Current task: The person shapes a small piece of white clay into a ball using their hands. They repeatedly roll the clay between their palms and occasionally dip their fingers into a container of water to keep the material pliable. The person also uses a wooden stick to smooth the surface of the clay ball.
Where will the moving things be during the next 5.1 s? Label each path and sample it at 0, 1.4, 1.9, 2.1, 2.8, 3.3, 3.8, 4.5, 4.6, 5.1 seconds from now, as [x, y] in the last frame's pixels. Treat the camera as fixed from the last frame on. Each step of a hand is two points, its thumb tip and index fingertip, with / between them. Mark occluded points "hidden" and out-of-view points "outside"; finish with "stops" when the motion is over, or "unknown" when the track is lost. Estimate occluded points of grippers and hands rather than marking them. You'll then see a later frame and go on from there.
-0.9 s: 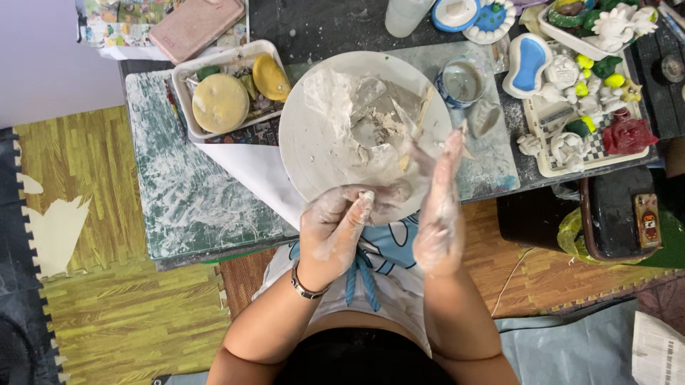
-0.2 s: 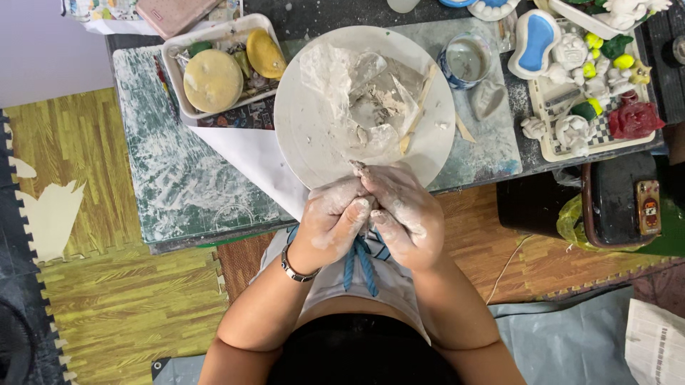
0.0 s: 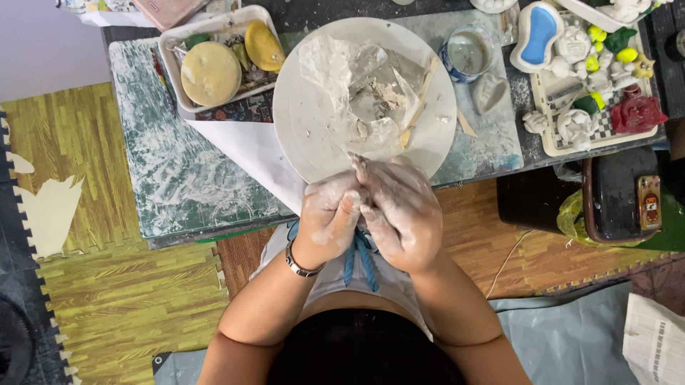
small white clay ball: [365, 197] hidden [376, 197] [379, 188] [377, 167] [392, 151] [394, 149] [405, 170] stops
left hand: [359, 191]/[367, 199] [375, 198]/[378, 203] [374, 183]/[374, 201] [369, 174]/[372, 198] [362, 157]/[385, 174] [371, 145]/[389, 153] [376, 133]/[375, 136] [367, 124]/[373, 102] [361, 127]/[378, 97] [362, 132]/[369, 113]
right hand: [366, 207]/[365, 171] [382, 214]/[375, 184] [382, 203]/[379, 175] [382, 192]/[380, 168] [380, 177]/[381, 160] [391, 157]/[400, 145] [392, 152]/[401, 137] [427, 141]/[417, 147] [423, 139]/[412, 156] [416, 138]/[410, 136]

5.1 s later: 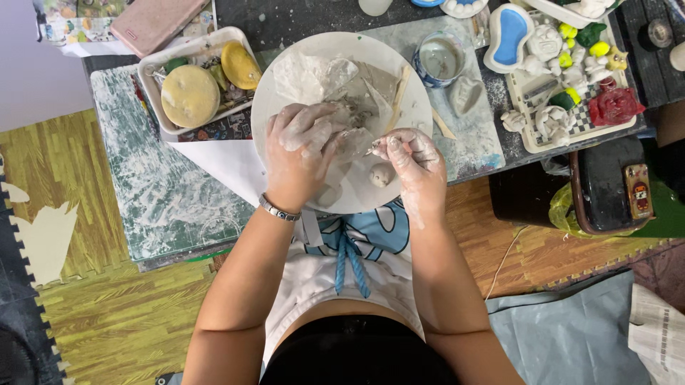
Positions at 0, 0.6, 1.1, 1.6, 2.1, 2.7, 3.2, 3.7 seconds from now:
left hand: [339, 141]/[344, 121] [328, 141]/[333, 123] [330, 150]/[334, 125] [329, 146]/[331, 126] [339, 139]/[329, 131] [342, 142]/[332, 133] [335, 136]/[331, 117] [305, 144]/[289, 120]
right hand: [394, 142]/[388, 141] [400, 136]/[398, 131] [408, 138]/[424, 126] [409, 131]/[413, 127] [413, 127]/[404, 133] [412, 129]/[400, 140] [393, 138]/[397, 132] [432, 106]/[429, 100]

